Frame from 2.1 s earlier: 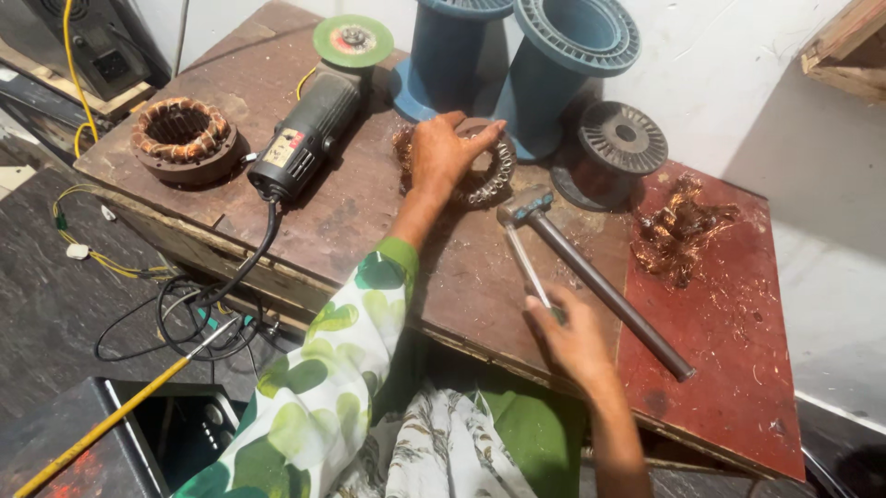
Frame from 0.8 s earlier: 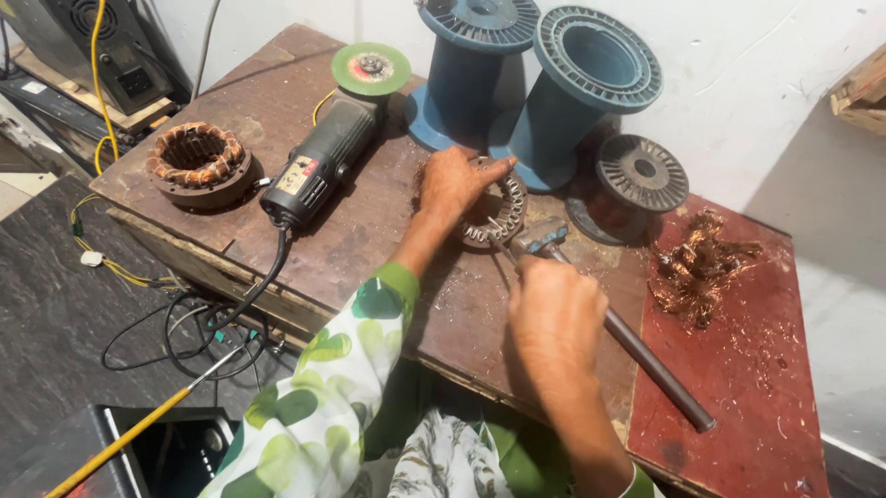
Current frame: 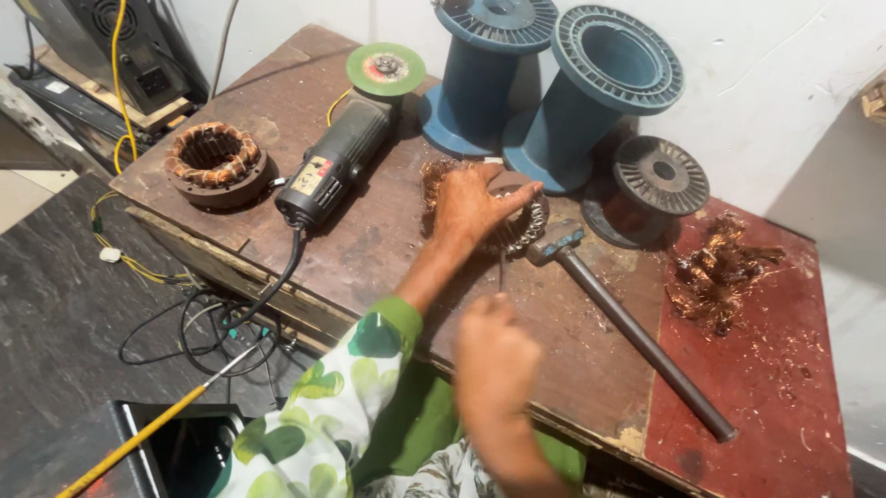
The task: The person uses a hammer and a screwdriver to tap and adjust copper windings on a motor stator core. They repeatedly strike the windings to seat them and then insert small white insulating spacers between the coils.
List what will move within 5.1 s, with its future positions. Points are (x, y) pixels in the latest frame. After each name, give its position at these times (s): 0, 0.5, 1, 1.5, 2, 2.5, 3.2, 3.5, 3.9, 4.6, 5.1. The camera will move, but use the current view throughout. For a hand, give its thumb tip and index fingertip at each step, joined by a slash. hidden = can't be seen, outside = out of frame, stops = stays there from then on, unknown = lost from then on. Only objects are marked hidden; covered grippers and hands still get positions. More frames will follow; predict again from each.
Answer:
green-handled screwdriver: (501, 288) (527, 295) (517, 298) (512, 286) (504, 286) (515, 292) (511, 254) (525, 270) (534, 289) (578, 231) (557, 161)
stator core with white slot insulation: (505, 217) (499, 207) (501, 206) (491, 203) (490, 214) (494, 204) (489, 202) (489, 200) (491, 208) (497, 198) (497, 198)
tangled bundle of copper windings: (436, 190) (434, 174) (435, 171) (425, 174) (426, 181) (433, 169) (427, 169) (425, 169) (429, 176) (439, 191) (439, 191)
left hand: (538, 191)/(509, 186) (531, 187)/(504, 179) (535, 189)/(504, 180) (515, 164)/(498, 169) (519, 172)/(492, 169) (519, 165)/(498, 167) (514, 157)/(498, 165) (516, 157)/(497, 161) (516, 159)/(493, 171) (527, 236)/(538, 223) (525, 207)/(539, 199)
right hand: (496, 316)/(498, 306) (520, 303)/(535, 274) (511, 316)/(526, 294) (515, 313)/(520, 286) (514, 307)/(516, 310) (525, 302)/(512, 292) (533, 285)/(527, 276) (527, 272)/(518, 258) (550, 264)/(540, 251) (664, 203)/(630, 186) (572, 279)/(591, 269)

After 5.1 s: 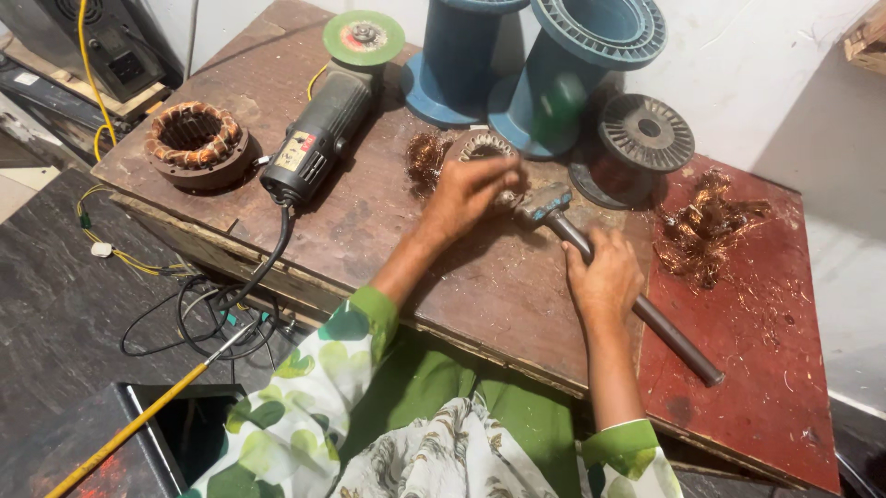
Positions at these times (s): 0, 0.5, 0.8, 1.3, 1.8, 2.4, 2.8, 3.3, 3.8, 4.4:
green-handled screwdriver: (544, 127) (532, 115) (539, 127) (550, 136) (550, 139) (556, 157) (558, 168) (550, 170) (554, 173) (451, 141)
metal hammer with blue paint marks: (609, 274) (609, 273) (610, 274) (611, 274) (612, 275) (721, 201) (620, 256) (675, 196) (673, 200) (704, 267)
left hand: (515, 176)/(528, 167) (509, 171)/(520, 157) (507, 175)/(520, 159) (511, 179)/(525, 165) (510, 188)/(524, 170) (511, 197)/(525, 175) (512, 198)/(524, 182) (511, 204)/(522, 188) (510, 199)/(520, 184) (484, 171)/(496, 169)
right hand: (565, 247)/(583, 236) (565, 244)/(583, 233) (564, 245)/(582, 235) (564, 245)/(584, 233) (566, 246)/(588, 237) (727, 212)/(707, 233) (619, 253)/(651, 204) (686, 221)/(714, 177) (675, 219)/(700, 180) (706, 293)/(727, 253)

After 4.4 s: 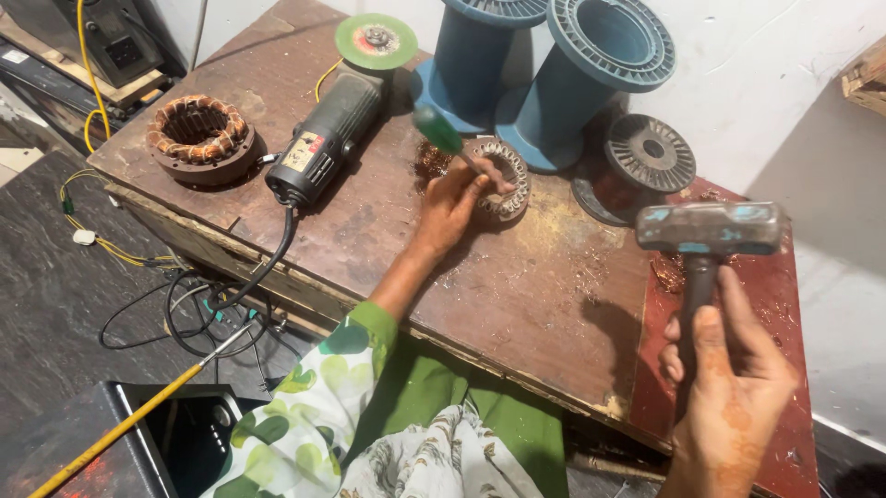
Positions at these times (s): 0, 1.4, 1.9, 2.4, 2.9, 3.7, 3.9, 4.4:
green-handled screwdriver: (454, 148) (522, 182) (533, 182) (538, 182) (537, 181) (516, 210) (514, 211) (508, 204)
metal hammer with blue paint marks: (699, 286) (627, 291) (711, 245) (732, 205) (665, 202) (666, 280) (641, 267) (682, 296)
left hand: (486, 180)/(498, 179) (505, 213)/(512, 196) (504, 207)/(517, 181) (507, 217)/(516, 183) (501, 206)/(514, 174) (500, 220)/(512, 183) (499, 222)/(510, 181) (498, 215)/(505, 187)
right hand: (701, 313)/(722, 274) (631, 314)/(643, 279) (703, 273)/(736, 234) (694, 233)/(729, 186) (656, 233)/(677, 197) (646, 290)/(672, 266) (637, 294)/(651, 269) (654, 303)/(670, 277)

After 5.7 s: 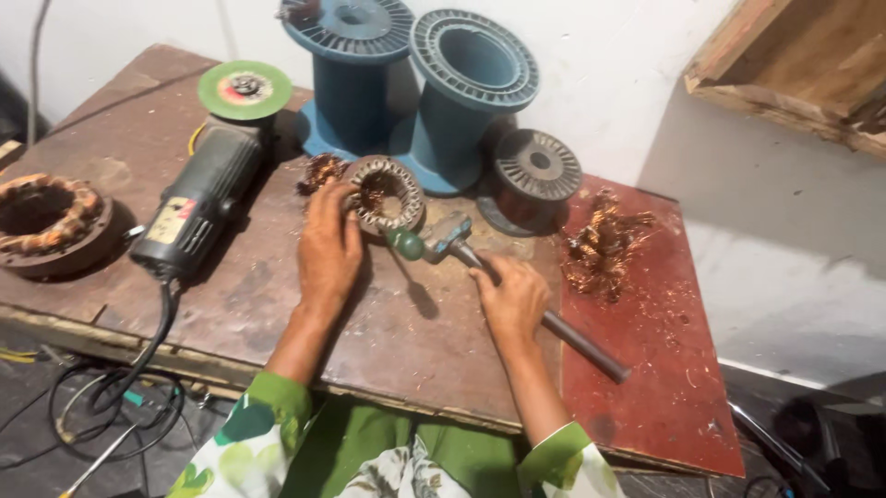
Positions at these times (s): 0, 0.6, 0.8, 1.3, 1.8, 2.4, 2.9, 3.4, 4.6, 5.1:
green-handled screwdriver: (396, 238) (396, 238) (396, 238) (394, 311) (410, 307) (419, 303) (444, 320) (434, 307) (451, 323) (513, 244)
metal hammer with blue paint marks: (509, 288) (513, 291) (520, 303) stops
stator core with white slot insulation: (383, 195) (385, 195) (386, 198) (392, 211) (390, 209) (399, 215) (395, 218) (393, 214) (395, 222) (410, 244)
tangled bundle of copper windings: (324, 174) (324, 174) (324, 174) (324, 174) (300, 184) (318, 200) (310, 219) (311, 211) (299, 209) (318, 221)
left hand: (352, 214)/(354, 185) (394, 189)/(356, 166) (378, 184)/(363, 159) (399, 202)/(382, 156) (417, 195)/(379, 169) (429, 201)/(406, 171) (422, 188)/(392, 167) (420, 184)/(388, 166) (420, 197)/(393, 170) (450, 240)/(425, 197)
right hand: (472, 271)/(483, 256) (463, 255)/(469, 233) (442, 277)/(456, 226) (396, 344)/(408, 300) (401, 332)/(419, 293) (422, 306)/(421, 285) (454, 328)/(453, 305) (443, 311)/(439, 292) (467, 326)/(467, 308) (517, 247)/(525, 231)

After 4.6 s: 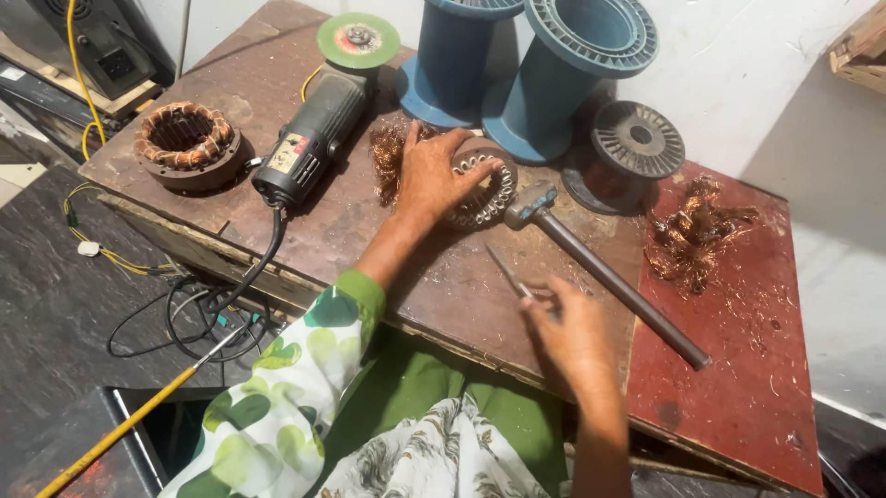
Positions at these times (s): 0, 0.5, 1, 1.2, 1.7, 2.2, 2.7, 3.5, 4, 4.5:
green-handled screwdriver: (519, 286) (592, 219) (617, 228) stops
stator core with white slot insulation: (475, 184) (491, 203) (514, 254) (494, 250) (494, 256) (492, 254) (495, 253) (503, 257) (498, 253) (496, 253)
tangled bundle of copper windings: (392, 159) (410, 171) stops
small white insulating spacer: hidden hidden hidden hidden hidden hidden hidden hidden (551, 191) (524, 206)
left hand: (499, 166)/(475, 137) (524, 210)/(505, 165) (529, 302)/(542, 237) (497, 228)/(476, 173) (499, 319)/(480, 199) (493, 308)/(483, 200) (503, 304)/(490, 195) (507, 289)/(512, 186) (510, 273)/(514, 190) (500, 225)/(512, 204)
right hand: (527, 299)/(529, 282) (589, 229)/(600, 214) (560, 270)/(544, 233) (531, 266)/(542, 226) (482, 296)/(540, 212) (495, 249)/(511, 218) (490, 242)/(506, 227) (504, 236)/(511, 223) (563, 185)/(573, 185) (540, 197)/(544, 196)

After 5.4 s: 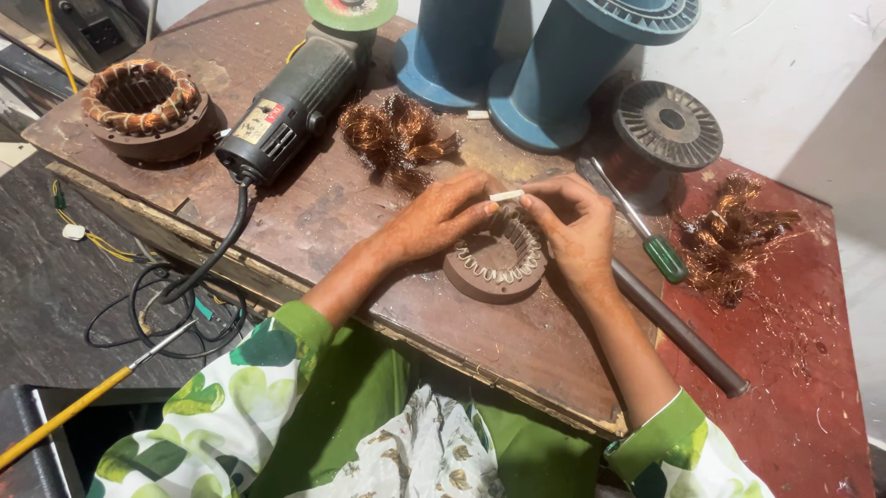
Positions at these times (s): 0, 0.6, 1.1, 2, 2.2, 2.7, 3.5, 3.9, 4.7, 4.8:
small white insulating spacer: (507, 196) (526, 163) stops
small white insulating spacer: hidden hidden hidden hidden (529, 227) (592, 177) (575, 294) hidden hidden hidden
left hand: (496, 206)/(501, 207) (538, 148)/(524, 103) (496, 235)/(525, 190) (526, 232)/(540, 163) (531, 241)/(548, 167) (524, 245)/(546, 176) (505, 229)/(504, 213) stops
right hand: (523, 200)/(525, 190) (545, 190)/(548, 184) (538, 229)/(532, 214) (527, 231)/(540, 214) (534, 237)/(546, 224) (614, 178)/(617, 181) (538, 229)/(541, 214) (525, 235)/(534, 222) (519, 232)/(530, 225) (518, 232)/(525, 219)

